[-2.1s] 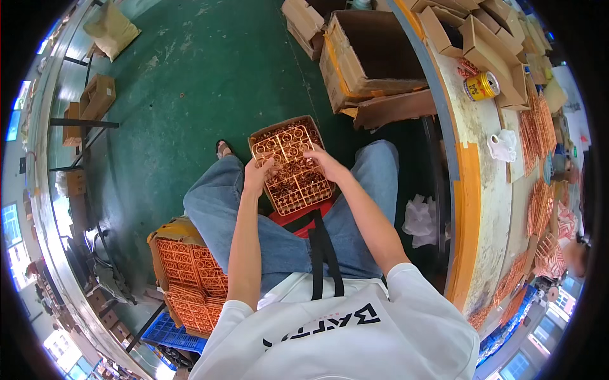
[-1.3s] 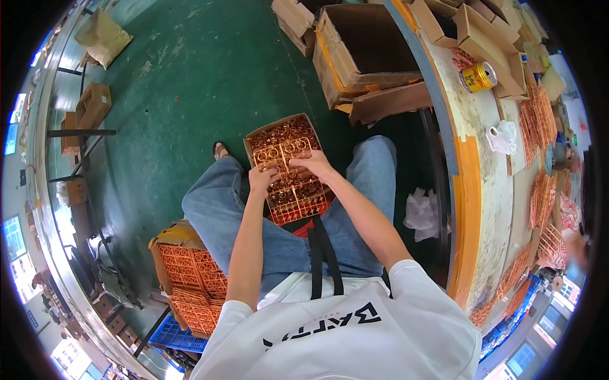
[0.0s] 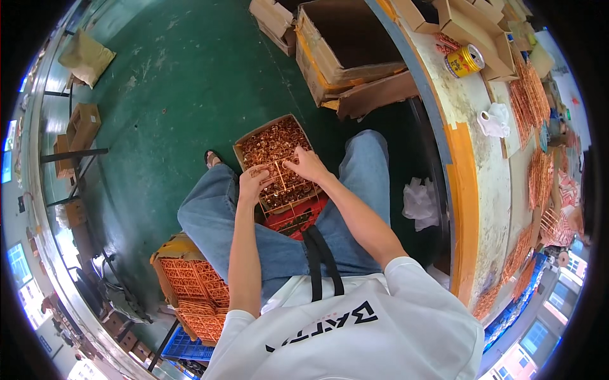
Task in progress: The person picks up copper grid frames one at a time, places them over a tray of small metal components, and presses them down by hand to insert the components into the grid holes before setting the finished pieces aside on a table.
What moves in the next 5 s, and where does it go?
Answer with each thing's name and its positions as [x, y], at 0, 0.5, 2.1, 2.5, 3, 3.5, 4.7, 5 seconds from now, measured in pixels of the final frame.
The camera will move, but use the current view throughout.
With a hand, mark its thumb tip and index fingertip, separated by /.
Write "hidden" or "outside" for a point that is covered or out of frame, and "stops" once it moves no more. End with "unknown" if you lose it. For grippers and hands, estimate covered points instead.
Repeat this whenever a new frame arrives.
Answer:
copper grid frame: [287, 195] [286, 196] [492, 248] [492, 248] hidden hidden hidden hidden
copper grid frame: hidden hidden [474, 294] [469, 303] [436, 251] [268, 162] [281, 159] [279, 169]
left hand: [267, 171]/[266, 166] [261, 178]/[262, 169] [470, 237]/[474, 235] [473, 245]/[475, 242] [418, 279]/[421, 251] [259, 176]/[253, 174] [263, 173]/[260, 163] [266, 171]/[261, 166]
right hand: [289, 161]/[298, 156] [287, 165]/[286, 165] [508, 265]/[514, 271] [469, 312]/[474, 313] [439, 281]/[441, 269] [284, 161]/[285, 163] [288, 154]/[288, 151] [285, 162]/[286, 161]

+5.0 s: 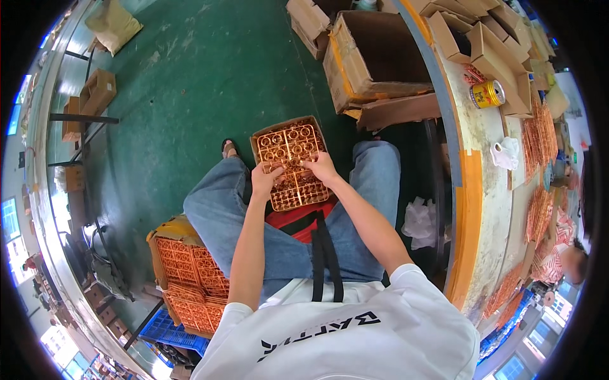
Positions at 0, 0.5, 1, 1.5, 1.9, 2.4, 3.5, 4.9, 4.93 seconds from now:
copper grid frame: [292, 168] [290, 169] [292, 180] [288, 186] [288, 188] [283, 178] [280, 189] stops
left hand: [280, 168]/[276, 163] [277, 168]/[274, 165] [270, 163]/[272, 160] [275, 175]/[269, 170] [277, 177]/[273, 168] [267, 171]/[263, 163] [264, 167]/[260, 164] [269, 164]/[270, 157] [270, 161]/[271, 155]
right hand: [300, 162]/[301, 161] [300, 164]/[295, 161] [304, 155]/[300, 155] [297, 169]/[297, 167] [296, 165]/[295, 164] [298, 170]/[295, 166] [290, 170]/[293, 168] [292, 160]/[290, 152] [295, 160]/[292, 152]

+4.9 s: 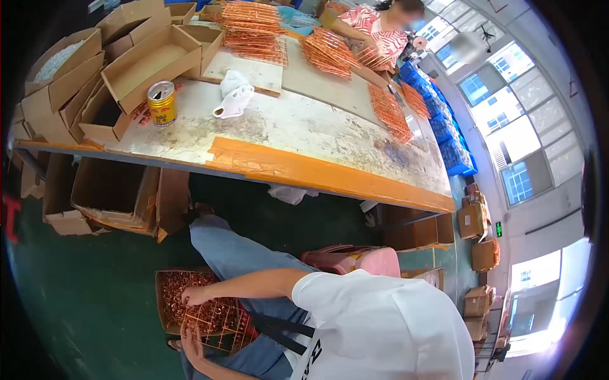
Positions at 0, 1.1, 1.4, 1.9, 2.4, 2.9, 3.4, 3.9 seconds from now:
copper grid frame: [216, 322] [366, 133] hidden hidden hidden hidden hidden hidden
copper grid frame: hidden hidden hidden hidden hidden hidden [452, 253] [221, 279]
white plastic sheet: hidden [449, 268] [449, 268] [449, 268] [423, 289] [421, 291] [454, 288] hidden
left hand: [188, 330]/[184, 324] [336, 203]/[327, 187] [355, 191]/[356, 180] [354, 184]/[352, 171] [282, 208]/[287, 191] [255, 221]/[259, 205] [387, 234]/[396, 215] [198, 298]/[199, 291]
right hand: [190, 309]/[184, 307] [393, 128]/[386, 127] [405, 122]/[411, 119] [412, 310]/[413, 309] [396, 310]/[399, 304] [415, 313]/[420, 305] [469, 253]/[468, 252] [241, 243]/[230, 254]

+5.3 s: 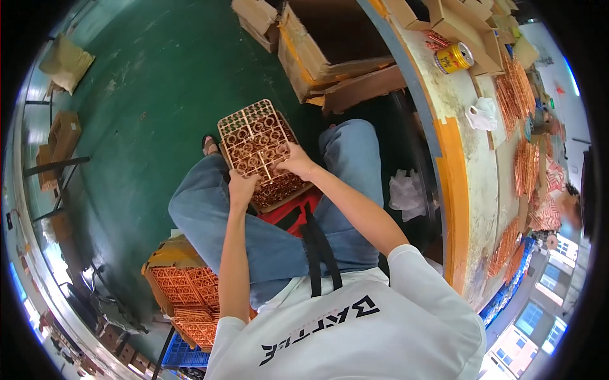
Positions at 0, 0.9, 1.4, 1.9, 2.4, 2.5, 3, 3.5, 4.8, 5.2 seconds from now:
copper grid frame: [257, 144] [248, 151] [252, 144] [254, 150] [253, 153] [257, 152] [256, 159] [259, 158] [255, 163] [259, 167]
left hand: [256, 175]/[245, 171] [244, 173]/[239, 167] [246, 163]/[243, 161] [238, 158]/[234, 150] [239, 159]/[238, 150] [242, 159]/[241, 151] [245, 162]/[243, 160] [249, 163]/[244, 156] [236, 159]/[237, 152] [247, 163]/[239, 158]
right hand: [276, 165]/[278, 152] [266, 165]/[265, 163] [265, 156]/[266, 149] [275, 159]/[269, 155] [274, 156]/[270, 152] [275, 159]/[272, 153] [270, 157]/[268, 152] [270, 152]/[270, 153] [277, 147]/[271, 144] [270, 158]/[269, 152]

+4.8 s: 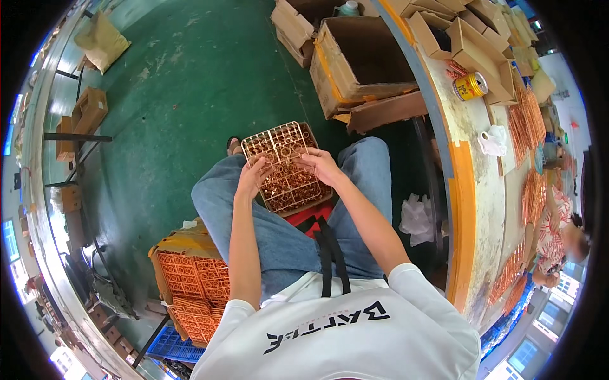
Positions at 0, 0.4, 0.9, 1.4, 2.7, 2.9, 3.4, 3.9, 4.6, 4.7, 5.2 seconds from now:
copper grid frame: [281, 166] [283, 171] [285, 173] [276, 177] [541, 208] hidden hidden hidden hidden hidden hidden
stack of copper grid frames: hidden hidden hidden hidden hidden hidden hidden hidden [331, 369] outside [480, 297]
left hand: [263, 159]/[264, 154] [272, 165]/[265, 160] [271, 170]/[272, 165] [265, 178]/[267, 170] [472, 246]/[480, 241] [475, 246]/[480, 242] [478, 247]/[483, 242] [467, 208]/[471, 207] [464, 219]/[468, 222] [458, 233]/[462, 236] [489, 287]/[490, 266]
right hand: [304, 154]/[298, 150] [295, 163]/[295, 158] [294, 166]/[294, 163] [289, 172]/[284, 168] [541, 227]/[541, 230] [475, 323]/[479, 322] [326, 357]/[328, 357] [328, 345]/[326, 345] [321, 377]/[322, 373] outside [474, 327]/[478, 321]

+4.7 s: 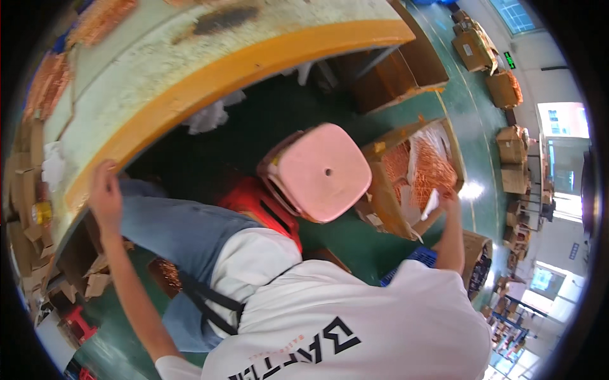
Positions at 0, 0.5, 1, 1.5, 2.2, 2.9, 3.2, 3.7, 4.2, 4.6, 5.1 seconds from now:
stack of copper grid frames: [431, 173] [170, 66] [94, 102] stops
copper grid frame: hidden hidden hidden [64, 241] [173, 302] [169, 297] [171, 297] [171, 293] [171, 294] [172, 303] [166, 298]
left hand: [108, 174]/[109, 164] [102, 121]/[110, 100] [65, 123]/[49, 143] [61, 267]/[61, 259] [168, 312]/[170, 310] [173, 306]/[174, 306] [174, 305]/[177, 311] [179, 303]/[179, 307] [174, 306]/[177, 306] [174, 311]/[177, 319] [177, 301]/[175, 316]
right hand: [446, 186]/[443, 186] [236, 32]/[240, 16] [118, 70]/[138, 38] [39, 211]/[43, 208] [160, 300]/[160, 299] [158, 292]/[159, 291] [164, 290]/[164, 289] [163, 289]/[165, 290] [164, 284]/[168, 285] [159, 295]/[161, 290] [164, 288]/[164, 285]

